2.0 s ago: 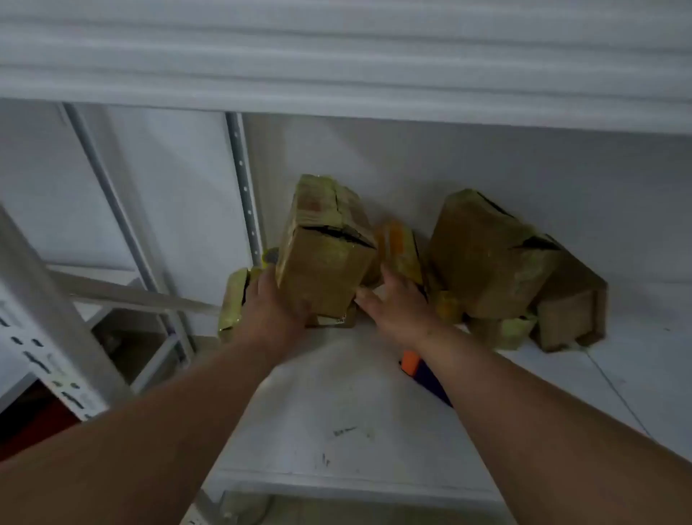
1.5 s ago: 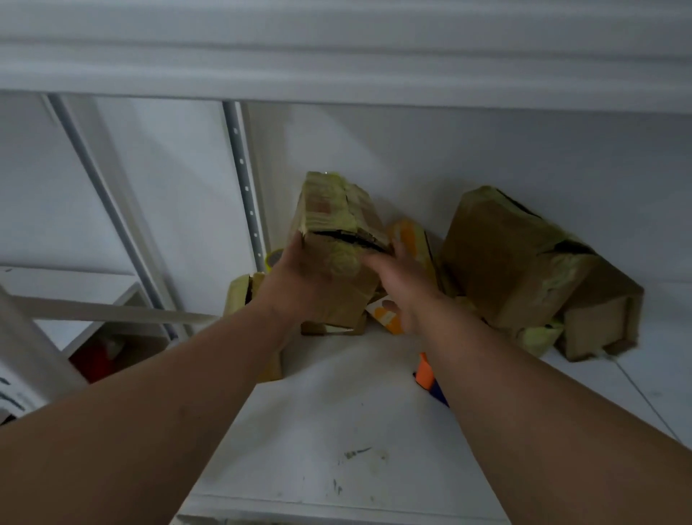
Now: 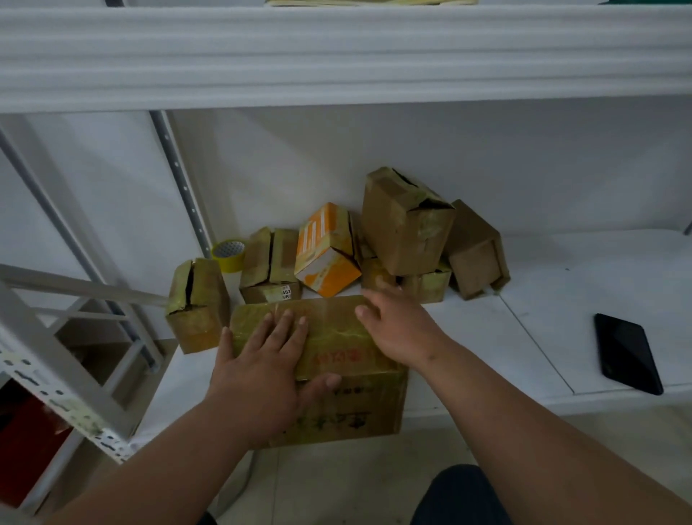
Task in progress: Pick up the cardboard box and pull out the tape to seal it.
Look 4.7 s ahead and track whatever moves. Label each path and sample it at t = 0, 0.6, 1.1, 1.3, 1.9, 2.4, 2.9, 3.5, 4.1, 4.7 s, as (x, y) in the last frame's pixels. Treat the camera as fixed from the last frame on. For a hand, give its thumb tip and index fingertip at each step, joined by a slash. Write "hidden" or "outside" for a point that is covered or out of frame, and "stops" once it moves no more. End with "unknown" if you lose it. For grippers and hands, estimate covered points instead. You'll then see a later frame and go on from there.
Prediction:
taped cardboard box with red and black print: (324, 366) (316, 368) (318, 364) (319, 360) (318, 357) (303, 370) stops
blue and orange tape dispenser: (356, 329) (356, 329) (356, 329) (405, 316) (411, 300) (424, 288) (350, 333) (343, 335) (339, 327) (334, 336)
left hand: (338, 370)/(306, 309) (311, 384)/(293, 308) (312, 377)/(293, 306) (312, 375)/(294, 306) (298, 373)/(290, 303) (346, 317)/(325, 271) (344, 366)/(338, 315) (258, 341)/(261, 320) (254, 325)/(261, 291) (269, 316)/(281, 320)
right hand: (355, 301)/(358, 281) (334, 331)/(350, 290) (396, 288)/(387, 285) (393, 340)/(384, 335) (414, 313)/(414, 310) (419, 343)/(417, 311) (327, 338)/(345, 335) (304, 398)/(352, 352) (304, 371)/(341, 344) (287, 382)/(333, 344)

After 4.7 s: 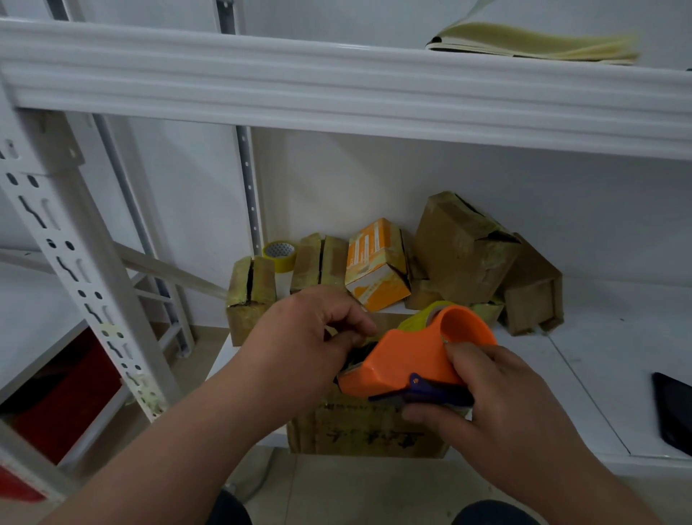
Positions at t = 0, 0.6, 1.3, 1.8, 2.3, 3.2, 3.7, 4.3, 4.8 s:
taped cardboard box with red and black print: (368, 394) (368, 394) (368, 394) (368, 394) (368, 394) (377, 374) (380, 375) (387, 372) (387, 366)
blue and orange tape dispenser: (422, 359) (428, 373) (511, 349) (467, 328) (460, 328) (452, 334) (493, 330) (573, 359) (523, 373)
left hand: (363, 330)/(383, 337) (348, 323)/(360, 328) (278, 309)/(284, 314) (280, 322)/(279, 325) (286, 334)/(283, 340) (383, 378)/(366, 311) (380, 393)/(360, 317) (390, 395)/(378, 325) (442, 409)/(419, 323)
right hand: (397, 401)/(430, 369) (423, 390)/(431, 365) (505, 357)/(529, 356) (425, 307)/(474, 327) (413, 318)/(464, 318) (404, 327)/(444, 316) (444, 324)/(489, 325) (529, 345)/(568, 355) (477, 359)/(514, 363)

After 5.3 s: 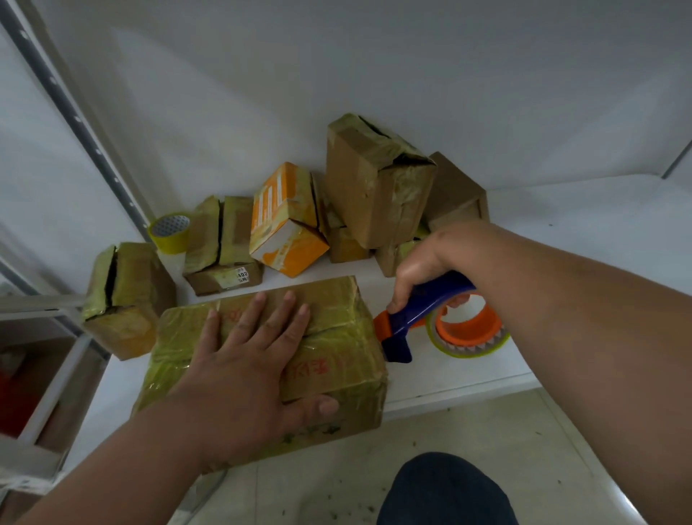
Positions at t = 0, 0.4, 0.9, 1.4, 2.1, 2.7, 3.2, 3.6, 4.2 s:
taped cardboard box with red and black print: (266, 368) (262, 367) (261, 369) (257, 384) (240, 348) (284, 340) stops
blue and orange tape dispenser: (441, 316) (464, 325) (456, 342) (443, 404) (442, 339) (399, 372) (362, 421) (317, 461) (421, 359)
left hand: (337, 406)/(312, 301) (329, 407)/(311, 298) (329, 374)/(316, 291) (315, 411)/(292, 318) (333, 383)/(304, 304) (237, 417)/(289, 344) (264, 312)/(298, 323) (258, 359)/(259, 380) (162, 331)/(167, 334)
right hand: (395, 313)/(424, 310) (418, 300)/(455, 307) (466, 338)/(474, 345) (467, 421)/(459, 393) (443, 323)/(455, 348) (421, 375)/(422, 364) (382, 437)/(378, 378) (297, 479)/(349, 436) (401, 361)/(437, 357)

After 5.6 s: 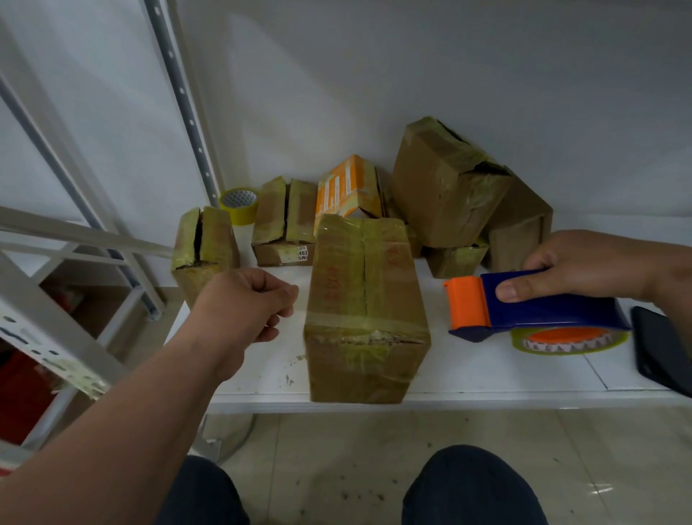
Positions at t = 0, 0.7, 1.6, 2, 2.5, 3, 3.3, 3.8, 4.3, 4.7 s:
taped cardboard box with red and black print: (365, 308) (365, 308) (370, 309) (369, 308) (368, 310) (365, 307) (359, 306) (351, 325) (329, 327) (336, 318)
blue and orange tape dispenser: (535, 312) (510, 324) (517, 335) (522, 334) (505, 335) (490, 361) (522, 356) (529, 354) (490, 316) (485, 311)
left hand: (292, 288)/(292, 295) (303, 311)/(305, 306) (414, 347)/(406, 281) (409, 350)/(405, 280) (410, 349)/(406, 282) (406, 349)/(428, 302) (361, 338)/(388, 298) (276, 339)/(326, 291) (348, 389)/(348, 332) (261, 339)/(331, 308)
right hand: (496, 287)/(519, 305) (470, 303)/(496, 318) (464, 307)/(504, 319) (494, 309)/(514, 328) (452, 314)/(488, 317) (446, 335)/(472, 347) (488, 319)/(525, 354) (520, 315)/(525, 356) (487, 282)/(509, 327) (483, 282)/(500, 322)

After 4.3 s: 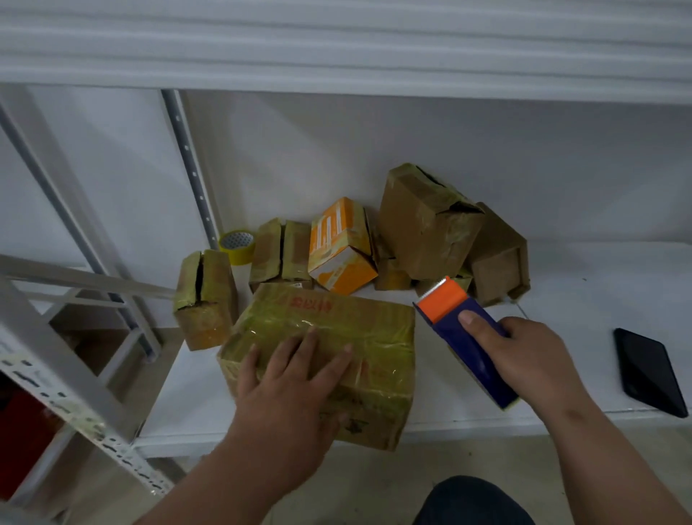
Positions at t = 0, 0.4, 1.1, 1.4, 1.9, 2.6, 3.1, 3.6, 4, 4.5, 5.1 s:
blue and orange tape dispenser: (470, 342) (466, 338) (461, 351) (421, 372) (393, 410) (430, 354) (466, 331) (466, 330) (452, 344) (450, 352) (455, 354)
left hand: (341, 419)/(341, 363) (258, 374)/(323, 341) (307, 383)/(336, 330) (355, 308)/(361, 308) (331, 345)/(332, 364) (229, 305)/(232, 320) (241, 344)/(243, 352) (256, 352)/(255, 363) (260, 355)/(271, 362) (344, 362)/(323, 298) (362, 387)/(354, 314)
right hand: (464, 310)/(489, 352) (462, 310)/(481, 348) (477, 347)/(470, 353) (432, 377)/(437, 365) (415, 416)/(415, 392) (440, 360)/(443, 348) (434, 317)/(476, 332) (417, 313)/(464, 323) (406, 326)/(444, 338) (410, 329)/(444, 346) (432, 332)/(451, 347)

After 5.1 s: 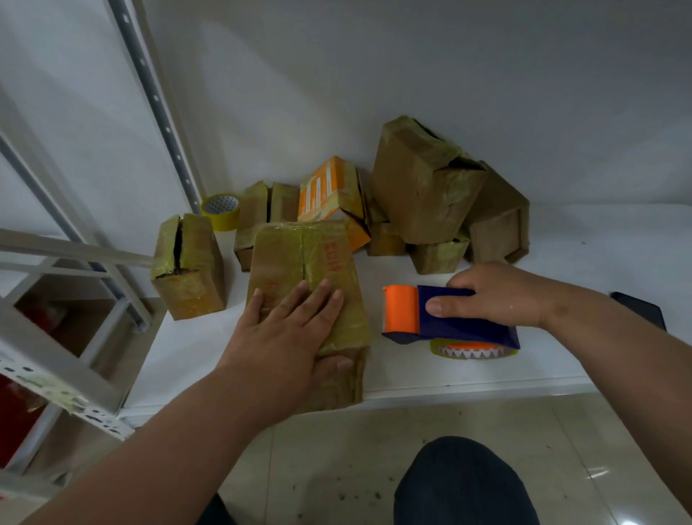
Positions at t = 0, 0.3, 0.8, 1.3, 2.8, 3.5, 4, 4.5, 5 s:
taped cardboard box with red and black print: (307, 316) (311, 316) (311, 313) (310, 314) (328, 321) (330, 328) (317, 328) (303, 330) (303, 330)
blue and orange tape dispenser: (451, 320) (468, 323) (474, 327) (443, 330) (488, 366) (452, 382) (436, 396) (397, 419) (389, 428)
left hand: (351, 356)/(344, 280) (350, 360)/(348, 284) (349, 358)/(352, 284) (357, 358)/(362, 294) (305, 349)/(325, 289) (316, 361)/(338, 297) (287, 342)/(310, 284) (346, 372)/(343, 354) (317, 347)/(319, 359)
right hand: (427, 298)/(447, 313) (438, 300)/(455, 315) (433, 312)/(463, 320) (388, 322)/(430, 315) (483, 332)/(501, 378) (457, 374)/(462, 387) (448, 392)/(454, 401) (420, 426)/(419, 406) (401, 440)/(411, 411)

